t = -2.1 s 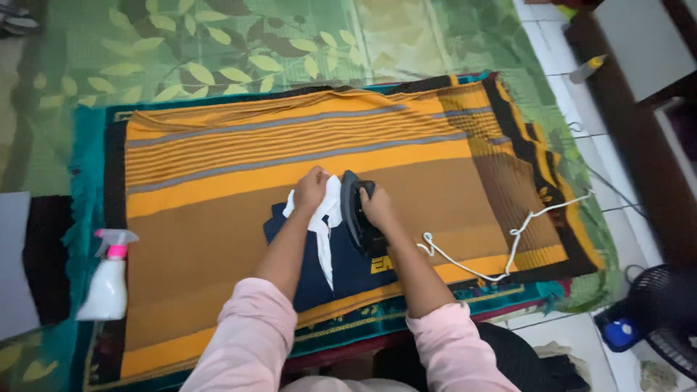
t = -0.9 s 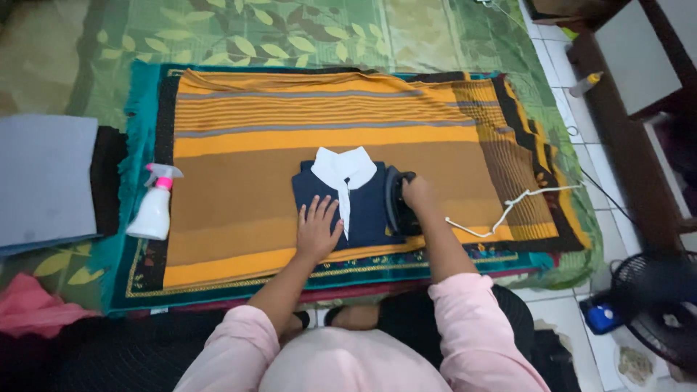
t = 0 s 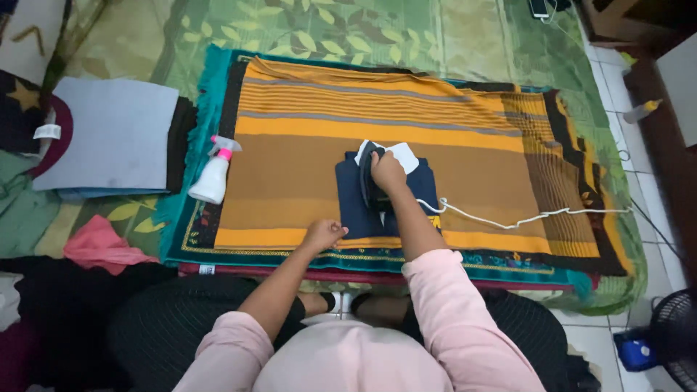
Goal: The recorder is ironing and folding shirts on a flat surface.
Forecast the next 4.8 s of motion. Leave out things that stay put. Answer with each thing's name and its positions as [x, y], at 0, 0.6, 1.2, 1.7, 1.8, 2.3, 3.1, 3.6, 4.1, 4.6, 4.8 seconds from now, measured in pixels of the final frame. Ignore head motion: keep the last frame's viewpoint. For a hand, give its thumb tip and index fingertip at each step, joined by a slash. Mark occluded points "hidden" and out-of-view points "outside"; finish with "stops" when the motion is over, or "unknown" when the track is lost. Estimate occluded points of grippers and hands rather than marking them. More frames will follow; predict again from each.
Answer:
black clothes iron: [372, 177] [471, 222] [525, 228] stops
navy shirt with white collar: [381, 196] [383, 206] [381, 210] [250, 178] [200, 171] [73, 145] [95, 163] [82, 164] [77, 142] stops
black garment: [60, 305] [60, 305] [60, 305] [60, 305] [60, 305] [60, 305] [60, 305] [60, 305] [60, 305] [102, 363] [88, 364]
left hand: [348, 230]/[341, 235] [351, 214]/[334, 211] [358, 206]/[357, 206] [226, 198]/[224, 187] [182, 198]/[178, 184] [97, 183]/[94, 176] [121, 190]/[102, 206] [146, 195]/[90, 209] [168, 219]/[107, 209] [180, 352]/[163, 346] [195, 351]/[171, 340]
right hand: [373, 153]/[385, 160] [472, 197]/[481, 195] [408, 212]/[422, 215] [292, 158]/[296, 132] [245, 137]/[237, 101] [104, 73]/[70, 35] [126, 109]/[119, 86] [99, 194]/[76, 150] [125, 210]/[105, 177] [160, 342]/[128, 332] outside

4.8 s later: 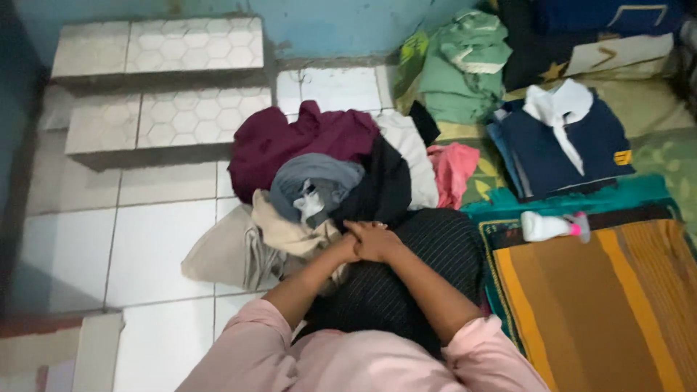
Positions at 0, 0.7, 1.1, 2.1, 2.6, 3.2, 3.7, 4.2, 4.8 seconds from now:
cream long-sleeved shirt with patterned band: [292, 232] [308, 241] [298, 226] [527, 231] outside outside outside outside outside
black garment: [379, 187] [373, 183] [368, 184] [393, 181] stops
left hand: [376, 247]/[384, 228] [317, 247]/[311, 212] [339, 240]/[335, 224] [463, 234]/[460, 174] [584, 288]/[602, 279] outside outside outside outside
right hand: [357, 250]/[348, 222] [377, 249]/[378, 212] [378, 248]/[387, 222] [502, 214]/[496, 178] outside outside outside outside outside

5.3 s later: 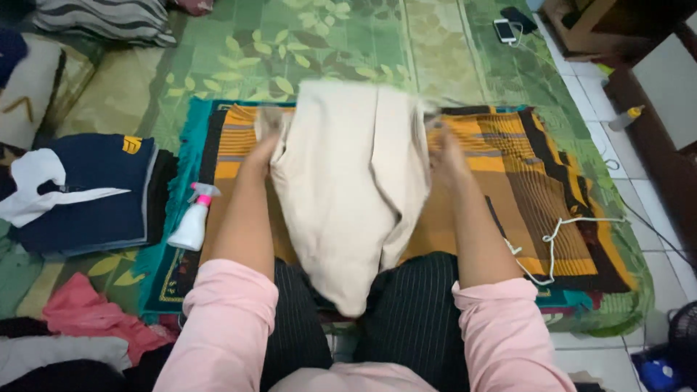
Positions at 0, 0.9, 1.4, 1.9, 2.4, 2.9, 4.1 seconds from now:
black clothes iron: [472, 219] [470, 210] [491, 213] [492, 205] [492, 200] [498, 201] [515, 186]
cream long-sleeved shirt with patterned band: [348, 185] [341, 171] [332, 176] [327, 157] [329, 147] [331, 141] [381, 118]
left hand: [285, 118]/[268, 112] [390, 267]/[391, 235] [373, 255]/[377, 247] [370, 169]/[375, 160] [368, 145]/[365, 142] [369, 162]/[370, 150] [274, 73]/[279, 56]
right hand: [443, 129]/[434, 129] [470, 211]/[489, 201] [502, 220]/[521, 232] [510, 216]/[516, 224] [505, 211]/[506, 202] [524, 219]/[531, 217] [553, 104]/[550, 100]

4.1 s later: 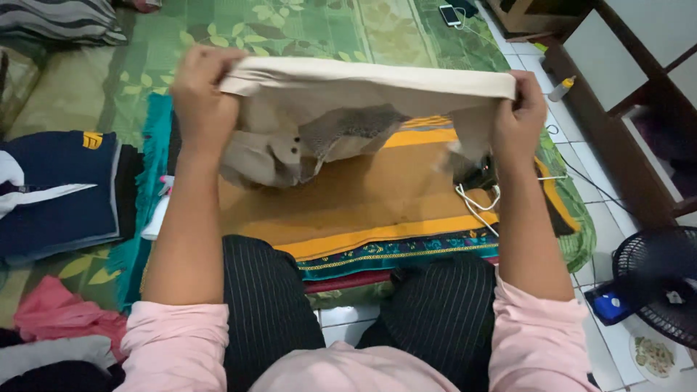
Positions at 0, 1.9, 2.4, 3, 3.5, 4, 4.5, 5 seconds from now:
cream long-sleeved shirt with patterned band: [348, 109] [243, 156] [276, 200] [262, 200] [256, 206] [239, 216] [244, 228] [258, 212]
right hand: [500, 84]/[498, 81] [578, 161]/[571, 146] [442, 126]/[443, 125] [413, 128]/[418, 117] [430, 126]/[435, 131] [334, 165]/[327, 148] [383, 160]/[389, 144] [210, 232]/[199, 202]

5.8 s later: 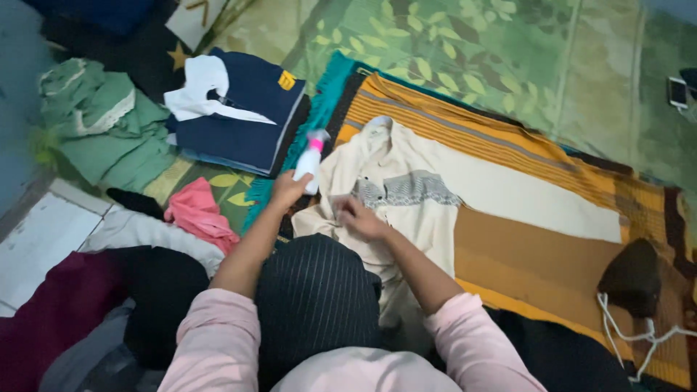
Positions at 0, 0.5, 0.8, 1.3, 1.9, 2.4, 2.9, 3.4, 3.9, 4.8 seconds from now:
white spray bottle with pink nozzle: [309, 166] [491, 137] [534, 222] [487, 246] [485, 241] [492, 240] [531, 263] [532, 258] [540, 264] [549, 265]
left hand: [315, 179]/[301, 176] [470, 186]/[475, 135] [516, 199]/[504, 175] [462, 228]/[457, 220] [479, 214]/[480, 226] [480, 220]/[482, 227] [485, 228]/[481, 217] [471, 226]/[469, 204] [467, 226]/[465, 203] [468, 228]/[462, 207]
right hand: [338, 215]/[337, 203] [514, 118]/[514, 107] [536, 200]/[548, 189] [483, 210]/[490, 214] [487, 208]/[491, 212] [492, 209]/[496, 210] [534, 230]/[537, 238] [538, 226]/[542, 234] [555, 231]/[558, 244] [575, 235]/[573, 246]

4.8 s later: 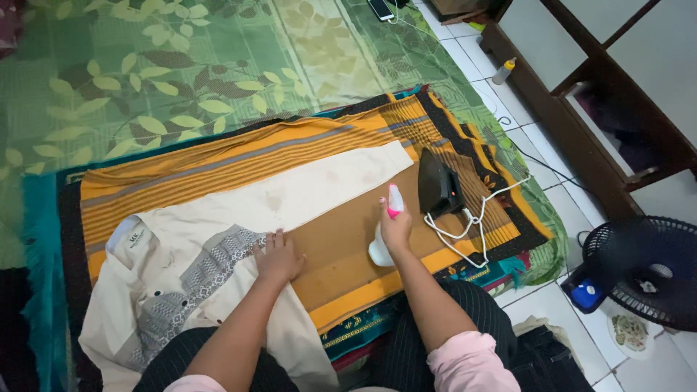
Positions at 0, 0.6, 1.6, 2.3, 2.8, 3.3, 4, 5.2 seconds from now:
white spray bottle with pink nozzle: [386, 233] [385, 233] [390, 233] [388, 232] [378, 237] [373, 239] [364, 245] [357, 245]
right hand: [381, 199]/[388, 205] [383, 200]/[392, 208] [391, 198]/[399, 199] [387, 197]/[397, 198] [366, 206]/[374, 209] [357, 211]/[364, 212] [340, 223]/[349, 222] [336, 223]/[345, 223]

